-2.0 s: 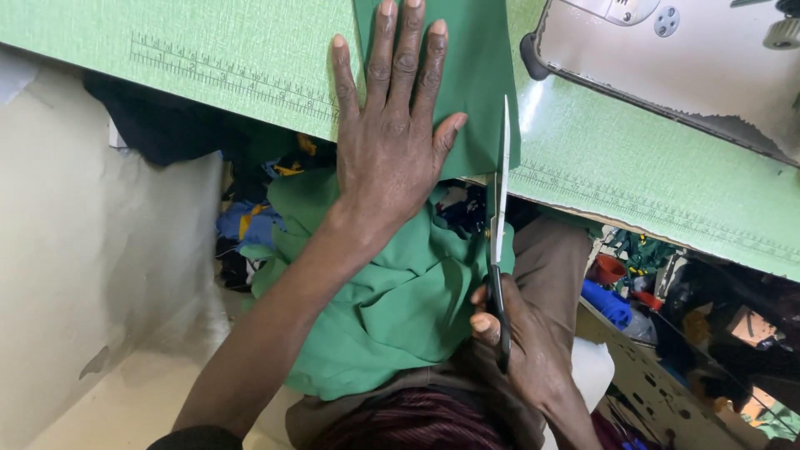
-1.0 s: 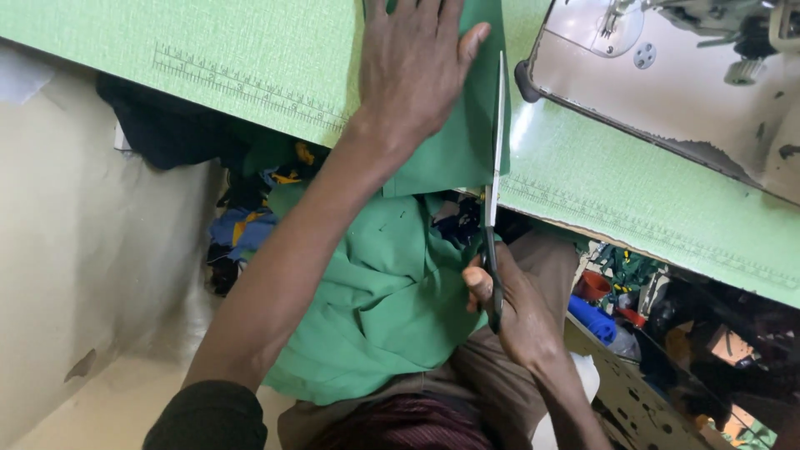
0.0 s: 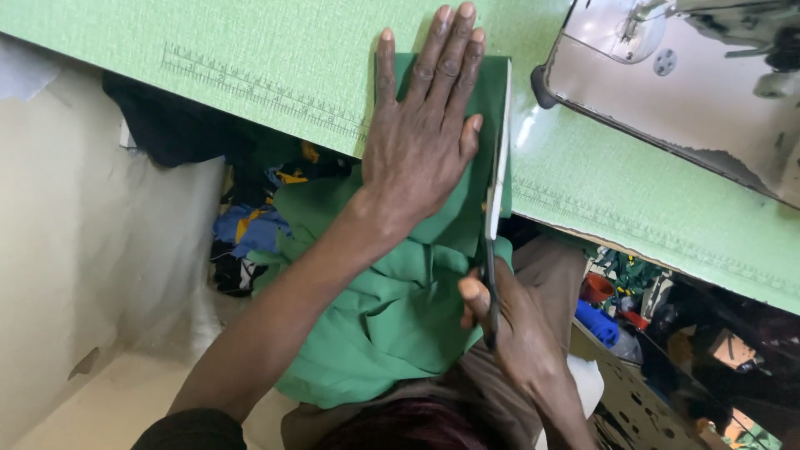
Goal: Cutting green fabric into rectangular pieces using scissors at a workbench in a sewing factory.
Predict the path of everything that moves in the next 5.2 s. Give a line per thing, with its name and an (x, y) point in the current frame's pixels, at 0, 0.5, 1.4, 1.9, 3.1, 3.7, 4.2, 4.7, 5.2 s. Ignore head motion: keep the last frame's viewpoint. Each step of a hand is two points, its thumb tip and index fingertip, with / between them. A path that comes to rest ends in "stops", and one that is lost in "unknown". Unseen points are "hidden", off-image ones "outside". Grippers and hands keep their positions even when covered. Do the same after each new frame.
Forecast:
black-handled scissors: (492, 219) (551, 248) (562, 213) (766, 180) (780, 169) stops
green fabric piece: (448, 150) (436, 144) (480, 151) hidden outside hidden hidden hidden hidden
green fabric piece: hidden hidden hidden hidden hidden hidden (444, 327) (470, 390) (451, 211)
left hand: (483, 107)/(482, 31) (483, 81)/(481, 54) (508, 96)/(493, 15) unknown
right hand: (466, 280)/(465, 293) (517, 292)/(486, 306) (543, 290)/(585, 298) (697, 252)/(735, 252) outside (533, 166)/(529, 170) (483, 352)/(487, 337) (663, 421)/(659, 415) (496, 344)/(485, 314)

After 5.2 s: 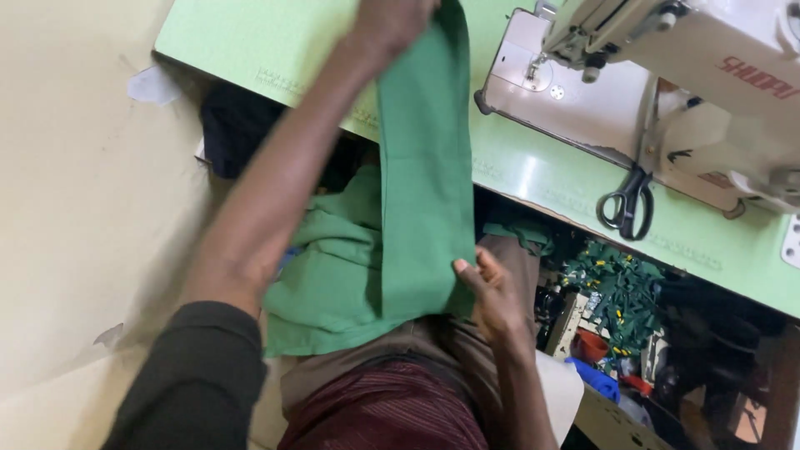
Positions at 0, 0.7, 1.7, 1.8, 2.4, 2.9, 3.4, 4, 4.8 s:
green fabric piece: (425, 169) (424, 170) (446, 74) (440, 88) (435, 97) (435, 101) (421, 105) (472, 135) (475, 124)
left hand: (437, 25)/(438, 35) (464, 96)/(460, 51) (468, 23)/(472, 4) (464, 26)/(459, 9) (461, 39)/(457, 31) (470, 58)/(486, 42) unknown
right hand: (460, 264)/(453, 251) (438, 295)/(457, 266) (459, 163)/(473, 174) (456, 165)/(469, 159) (459, 157)/(474, 151) (449, 161)/(483, 141) (532, 164)/(541, 154) (543, 117)/(555, 109) (539, 185)/(544, 157)

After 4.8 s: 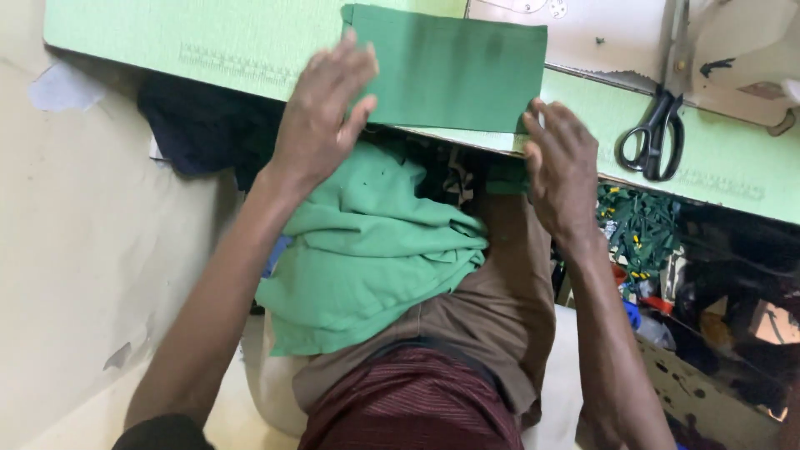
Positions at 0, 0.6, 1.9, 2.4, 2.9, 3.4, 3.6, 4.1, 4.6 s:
black-handled scissors: (675, 75) (675, 75) (675, 75) (675, 75) (675, 75) (675, 75) (675, 75) (669, 91) (485, 240)
green fabric piece: (448, 70) (431, 59) (453, 61) (453, 68) (462, 66) (463, 69) (471, 71) (493, 78) (487, 82)
left hand: (370, 91)/(375, 49) (345, 69)/(360, 51) (353, 73)/(383, 53) (352, 76)/(383, 58) (360, 62)/(383, 49) (386, 92)/(380, 77) (390, 87)/(384, 77) (427, 105)/(426, 113) (426, 112)/(418, 113)
right hand: (533, 134)/(537, 96) (537, 115)/(514, 103) (556, 120)/(537, 113) (557, 119)/(541, 111) (552, 116)/(542, 113) (558, 116)/(540, 111) (557, 119)/(549, 118) (631, 158)/(655, 147) (492, 302)/(467, 311)

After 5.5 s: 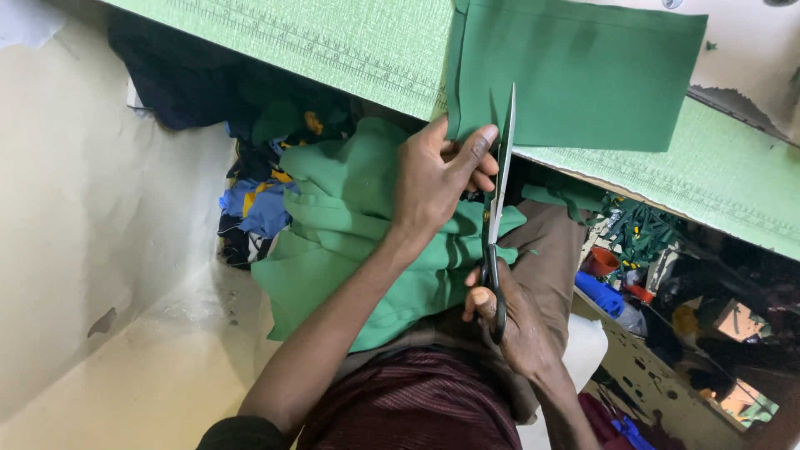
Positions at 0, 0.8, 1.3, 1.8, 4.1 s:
black-handled scissors: (495, 219) (500, 175) (503, 135) (580, 215) (531, 168)
green fabric piece: (569, 77) (570, 68) (587, 65) (599, 89) hidden
left hand: (492, 131)/(478, 154) (485, 133)/(483, 155) (483, 136)/(479, 157) (554, 104)/(571, 58) unknown
right hand: (478, 288)/(467, 283) (479, 238)/(474, 260) (488, 195)/(483, 224) (562, 276)/(535, 289) (502, 228)/(491, 244)

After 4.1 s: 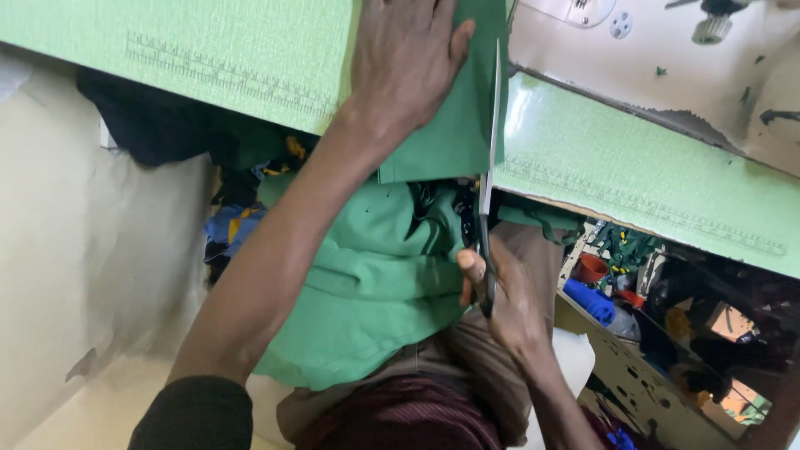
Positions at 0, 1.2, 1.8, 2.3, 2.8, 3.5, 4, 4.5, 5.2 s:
black-handled scissors: (485, 194) (483, 176) (531, 223) (535, 174) (727, 144) (731, 148) stops
green fabric piece: hidden (436, 119) (427, 126) (442, 133) (423, 62) outside hidden hidden hidden
green fabric piece: hidden hidden hidden hidden hidden hidden hidden (403, 296) (429, 367)
right hand: (464, 253)/(459, 266) (461, 233)/(459, 256) (511, 300)/(513, 302) (522, 247)/(570, 243) (663, 210)/(704, 210) outside (414, 16)/(420, 13) (434, 305)/(444, 260) (568, 336)/(580, 326)

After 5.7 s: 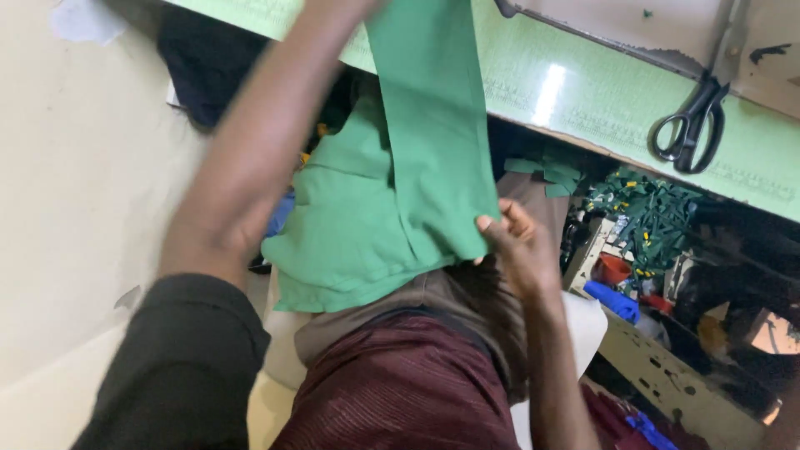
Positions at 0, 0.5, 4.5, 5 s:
green fabric piece: (435, 131) (436, 115) (493, 59) (503, 58)
right hand: (479, 220)/(477, 211) (480, 243)/(503, 186) (595, 103)/(575, 96) (582, 100)/(577, 90)

